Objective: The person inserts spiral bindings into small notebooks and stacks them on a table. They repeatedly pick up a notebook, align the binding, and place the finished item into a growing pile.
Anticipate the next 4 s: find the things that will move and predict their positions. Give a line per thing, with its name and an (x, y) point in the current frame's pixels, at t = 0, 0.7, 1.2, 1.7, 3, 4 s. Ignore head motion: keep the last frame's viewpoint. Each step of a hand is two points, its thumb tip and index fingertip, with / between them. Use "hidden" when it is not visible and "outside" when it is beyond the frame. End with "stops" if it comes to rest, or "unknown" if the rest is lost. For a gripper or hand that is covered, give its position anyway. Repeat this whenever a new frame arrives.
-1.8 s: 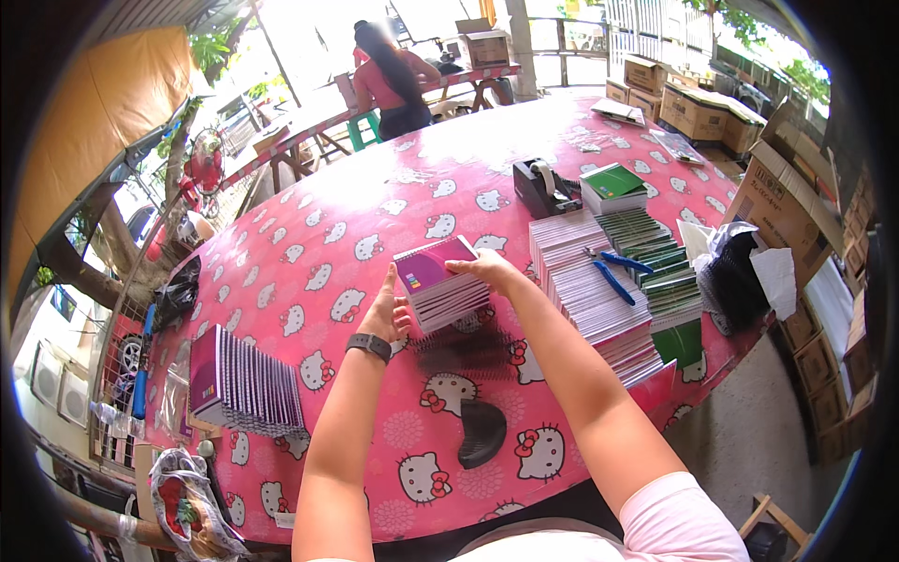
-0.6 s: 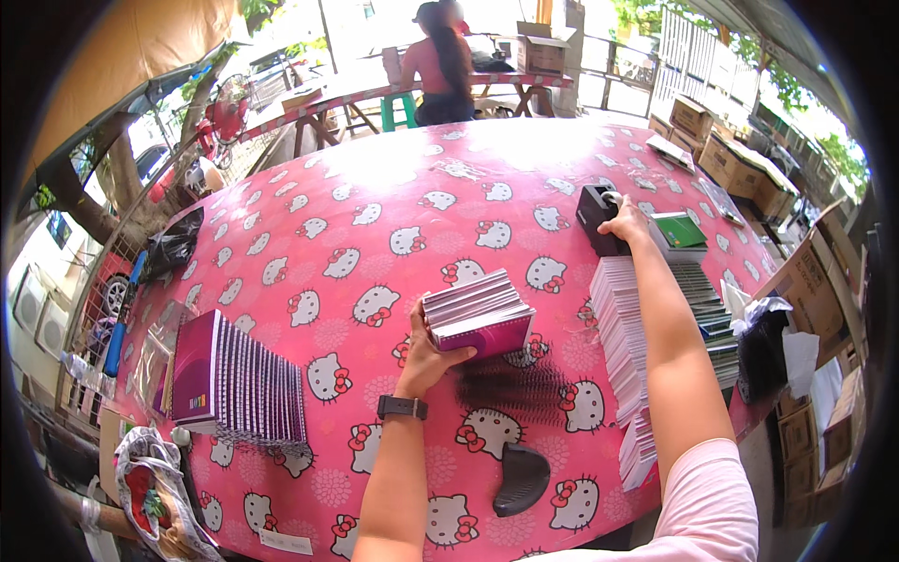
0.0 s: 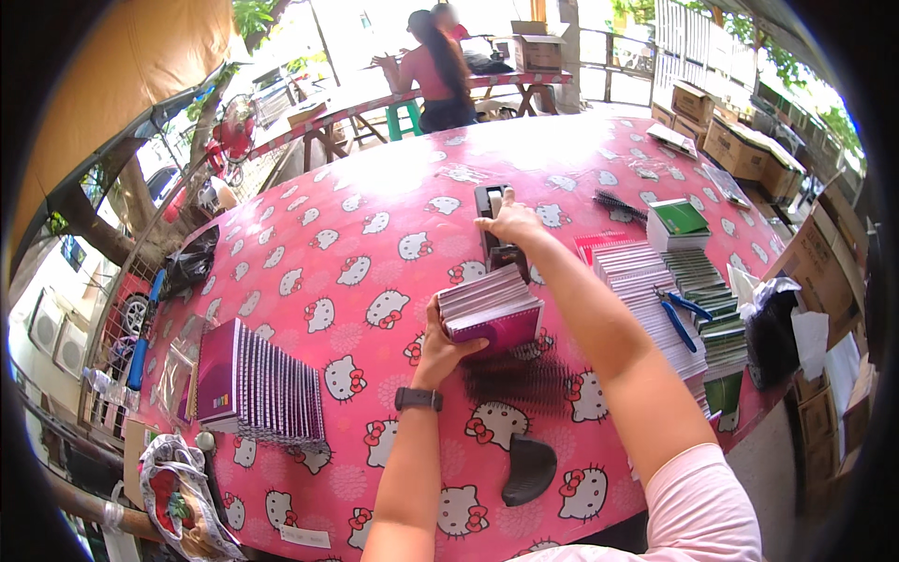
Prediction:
small purple notebook: hidden (503, 309) (495, 531) (497, 518) stops
black spiral coil: hidden hidden hidden (514, 383) (583, 498) (583, 505)
left hand: (487, 342)/(442, 288) (433, 367)/(394, 331) (481, 530)/(459, 509) (495, 521)/(503, 505) (519, 512)/(520, 505) (519, 515)/(522, 502)
right hand: (476, 226)/(512, 188) (519, 274)/(518, 272) (535, 532)/(536, 523) (504, 405)/(511, 388) (558, 511)/(564, 499) (561, 511)/(565, 502)

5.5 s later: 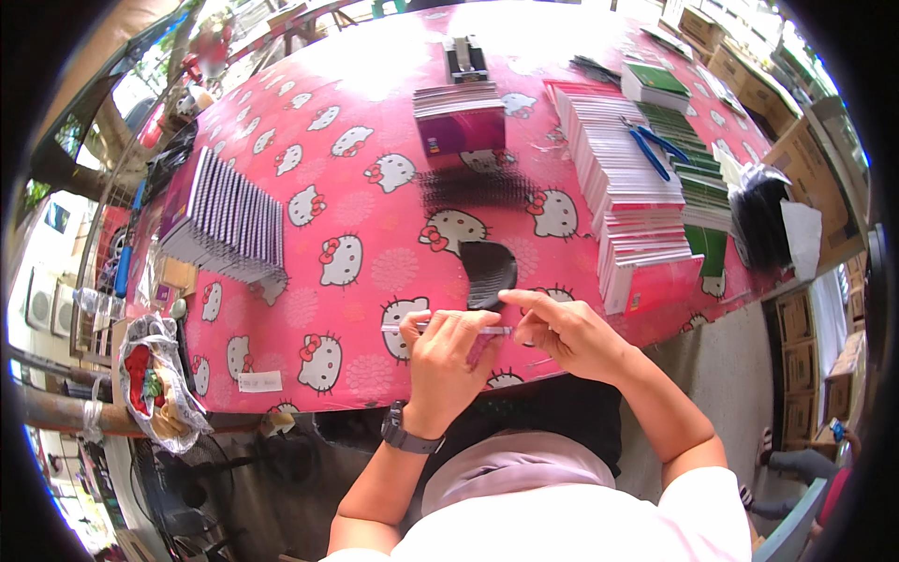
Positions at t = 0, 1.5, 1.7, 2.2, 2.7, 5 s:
small purple notebook: (449, 333) (452, 338) (453, 334) (459, 332) (473, 332) (294, 290)
black curved plastic tool: (489, 273) (516, 305) (508, 302) (495, 298) (479, 293) hidden
black spiral coil: (528, 333) (501, 341) (502, 339) (500, 339) (513, 331) (275, 256)
left hand: (494, 341)/(494, 319) (481, 347)/(470, 314) (486, 343)/(456, 282) (455, 337)/(417, 297) (464, 335)/(431, 313) (251, 262)/(232, 256)
right hand: (517, 345)/(507, 299) (519, 325)/(504, 298) (508, 322)/(503, 302) (494, 314)/(491, 292) (485, 303)/(466, 292) (244, 250)/(251, 239)

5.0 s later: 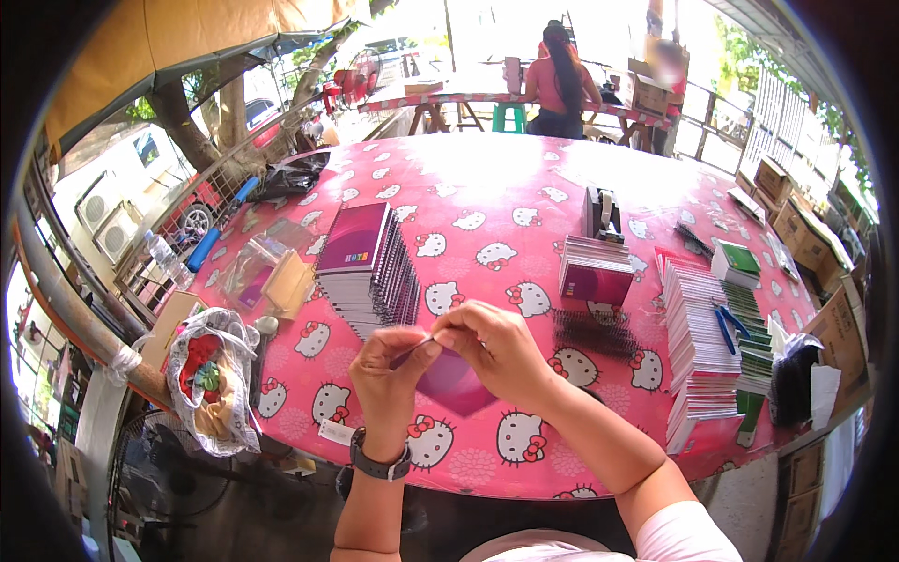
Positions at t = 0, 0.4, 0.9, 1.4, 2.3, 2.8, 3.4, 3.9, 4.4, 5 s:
small purple notebook: (449, 378) (343, 212) (372, 231) stops
small purple notebook: hidden (591, 280) (590, 285) (557, 444) (569, 442) (569, 442) (572, 441) (574, 450) (563, 451) (558, 456)
black spiral coil: (438, 341) (379, 208) (407, 240) stops
black spiral coil: hidden hidden hidden hidden (591, 340) (612, 295) (689, 459) (624, 435) (631, 453) (628, 458)
left hand: (435, 343)/(413, 329) (338, 200)/(321, 193) (534, 305)/(531, 251) (543, 453)/(556, 441) (560, 450)/(584, 433) (561, 446)/(577, 430) (560, 447)/(579, 431) (575, 459)/(594, 442) (570, 462)/(595, 448) (584, 466)/(593, 452)
right hand: (442, 333)/(445, 325) (572, 272)/(571, 258) (610, 285)/(611, 285) (670, 420)/(675, 418) (583, 351)/(587, 340) (636, 322)/(636, 309) (688, 463)/(684, 446) (622, 429)/(625, 415) (617, 460)/(616, 446) (618, 460)/(616, 435)

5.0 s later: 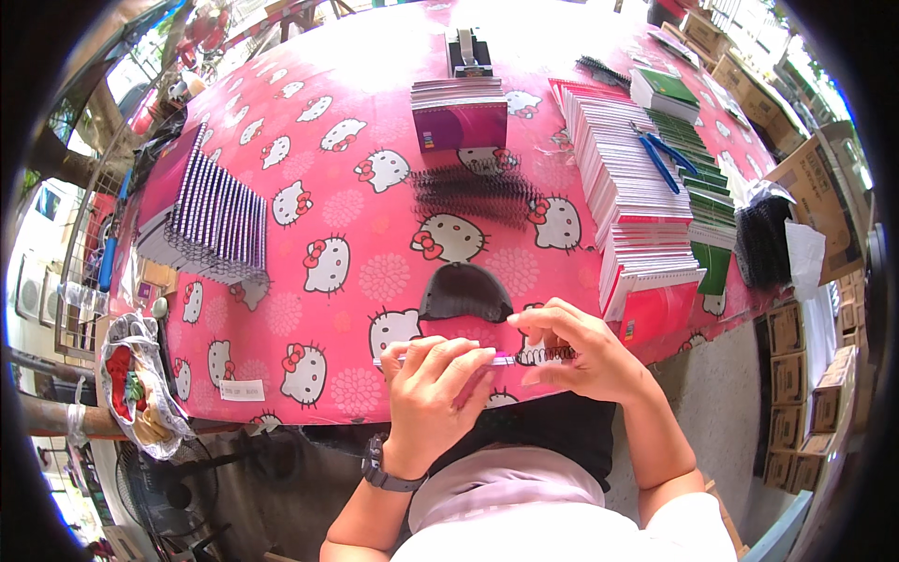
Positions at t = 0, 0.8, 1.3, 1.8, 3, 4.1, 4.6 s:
small purple notebook: (444, 364) (440, 372) (436, 374) (446, 377) (423, 394) (443, 408) (359, 478)
black curved plastic tool: (465, 294) (457, 294) (466, 313) (526, 365) (467, 340) (501, 266) (494, 260)
black spiral coil: (542, 355) (537, 375) (524, 377) (516, 394) (492, 408) (447, 384) (344, 431)
left hand: (486, 370)/(490, 353) (508, 382)/(504, 367) (504, 384)/(502, 372) (490, 386)/(477, 370) (432, 370)/(390, 329) (417, 352)/(411, 324) (434, 348)/(430, 334)
right hand: (530, 358)/(517, 325) (514, 334)/(493, 309) (486, 348)/(452, 302) (544, 378)/(509, 360) (484, 361)/(468, 338) (493, 294)/(500, 245) (435, 355)/(444, 331)

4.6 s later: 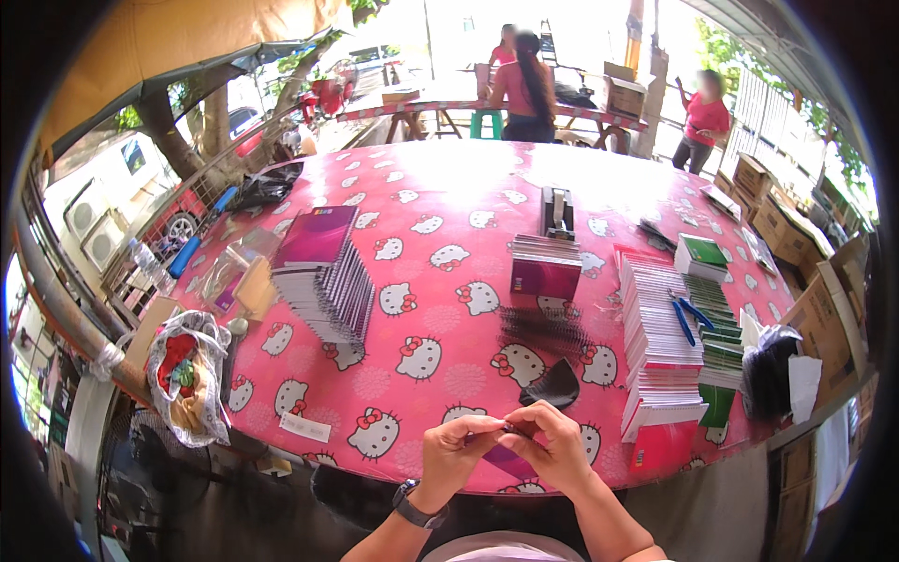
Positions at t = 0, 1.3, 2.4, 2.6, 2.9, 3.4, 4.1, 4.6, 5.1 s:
small purple notebook: (506, 452) (275, 220) (300, 240) (304, 241) (303, 237) stops
small purple notebook: hidden hidden hidden hidden hidden (480, 255) (529, 273) (501, 429) (526, 425)
black spiral coil: (506, 427) (299, 167) (318, 239) (323, 241) (323, 237) (318, 239) (318, 239) (318, 239) hidden
left hand: (497, 435)/(499, 424) (242, 257)/(237, 245) (262, 253)/(276, 245) (268, 259)/(275, 245) (269, 254)/(269, 238) (437, 313)/(458, 292) unknown
right hand: (502, 437)/(513, 421) (451, 222)/(451, 204) (332, 202)/(333, 213) (338, 207)/(336, 211) (343, 198)/(343, 199) (564, 257)/(562, 246) (554, 261)/(558, 254) (499, 447)/(499, 428) (727, 515)/(730, 511)

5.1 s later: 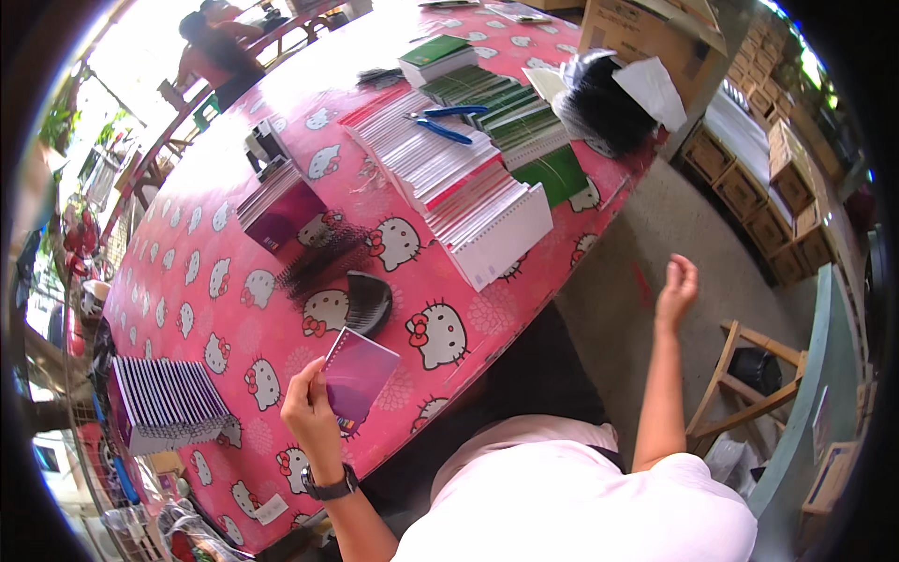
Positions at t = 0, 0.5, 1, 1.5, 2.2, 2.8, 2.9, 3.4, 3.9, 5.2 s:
small purple notebook: (354, 378) (363, 404) stops
red notebook cover: (642, 284) (642, 284) (642, 284) (642, 284) (578, 282) (573, 279) (573, 278) (661, 231) (512, 217) (483, 226)
left hand: (319, 376)/(320, 365) (330, 392)/(331, 381) (479, 271)/(468, 222) (437, 283)/(395, 263) (514, 307)/(496, 313) (515, 310)/(498, 314) (506, 308)/(489, 312) (409, 319)/(381, 314) (468, 270)/(421, 248) (478, 283)/(430, 248)
right hand: (669, 256)/(668, 250) (496, 241)/(530, 190) (495, 239)/(528, 191) (600, 288)/(601, 285) (555, 305)/(561, 312) (546, 299)/(549, 303) (548, 301)/(550, 305) (632, 269)/(629, 266) (514, 232)/(526, 172) (496, 256)/(527, 187)

